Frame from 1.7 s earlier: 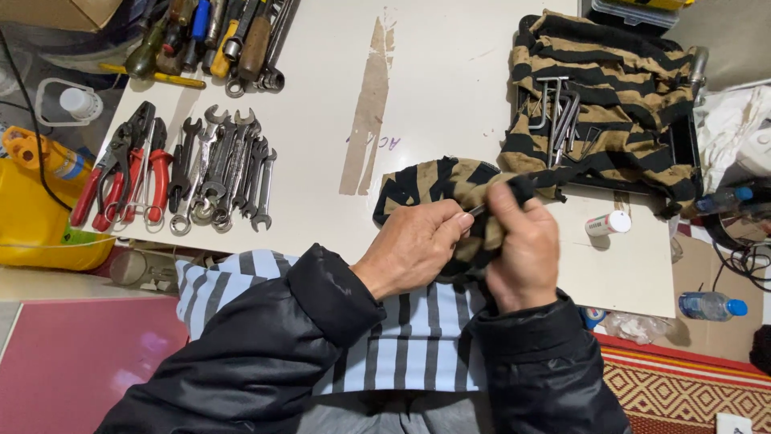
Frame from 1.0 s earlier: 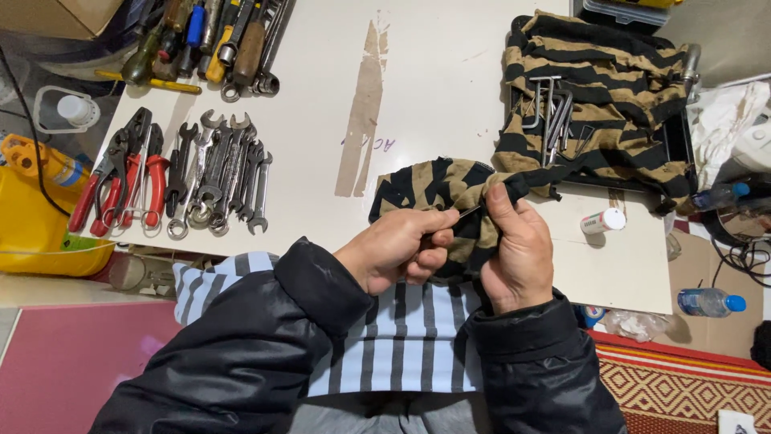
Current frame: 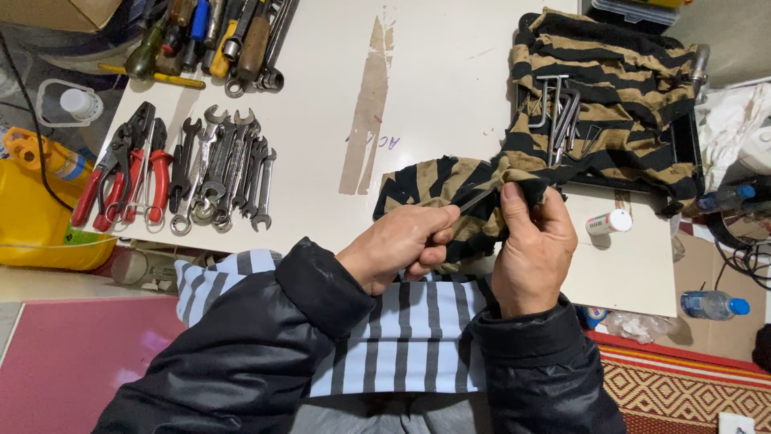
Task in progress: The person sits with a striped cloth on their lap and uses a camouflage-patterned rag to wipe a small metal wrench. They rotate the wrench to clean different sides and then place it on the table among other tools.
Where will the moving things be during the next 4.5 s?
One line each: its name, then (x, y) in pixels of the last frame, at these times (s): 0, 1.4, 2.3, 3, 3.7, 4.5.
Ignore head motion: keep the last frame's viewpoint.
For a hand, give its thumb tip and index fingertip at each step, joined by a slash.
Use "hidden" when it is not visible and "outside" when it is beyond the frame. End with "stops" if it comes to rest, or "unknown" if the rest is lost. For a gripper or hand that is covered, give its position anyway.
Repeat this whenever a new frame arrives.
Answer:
left hand: (457, 212)/(440, 232) (463, 226)/(438, 241) (465, 221)/(469, 237) (455, 223)/(451, 234) (461, 224)/(457, 234) (455, 226)/(457, 232)
right hand: (509, 181)/(516, 179) (512, 181)/(515, 184) (507, 187)/(517, 190) (493, 195)/(501, 189) (497, 196)/(503, 192) (509, 189)/(511, 187)

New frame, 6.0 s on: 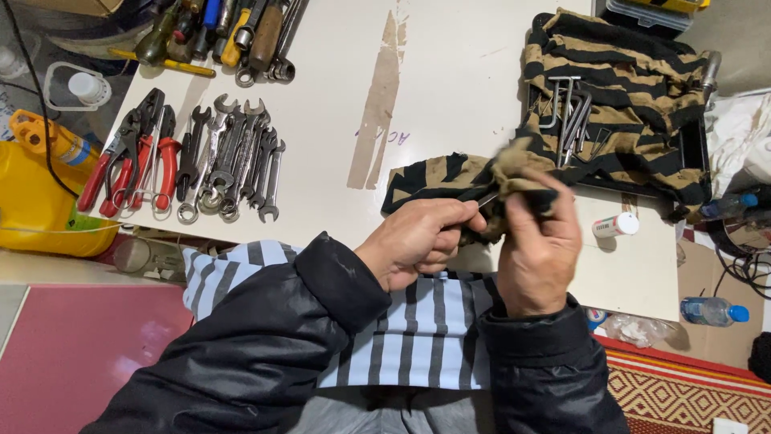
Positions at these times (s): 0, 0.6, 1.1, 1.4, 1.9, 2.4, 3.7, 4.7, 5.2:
small metal wrench: (484, 203) (499, 212) (496, 217) (487, 220) (493, 221) (492, 224) (489, 227) stops
left hand: (472, 205)/(479, 225) (480, 220)/(493, 244) (481, 223)/(491, 247) (477, 215)/(484, 237) (481, 223)/(484, 243) (483, 228)/(484, 248) (484, 228)/(482, 249) (487, 239)/(482, 257) (486, 238)/(482, 256)
right hand: (511, 188)/(528, 169) (543, 184)/(536, 173) (529, 184)/(525, 179) (510, 193)/(513, 184) (523, 183)/(518, 176) (515, 183)/(514, 180) (510, 185)/(506, 185) stops

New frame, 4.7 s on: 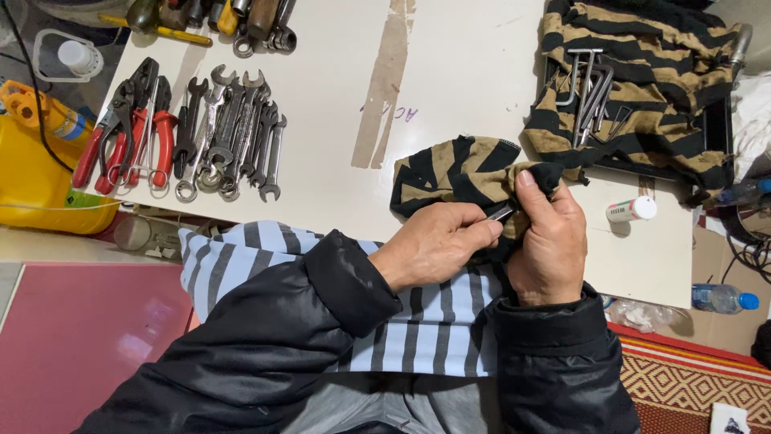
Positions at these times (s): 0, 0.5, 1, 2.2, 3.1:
small metal wrench: (500, 213) (498, 213) (497, 214) (488, 225) (502, 216)

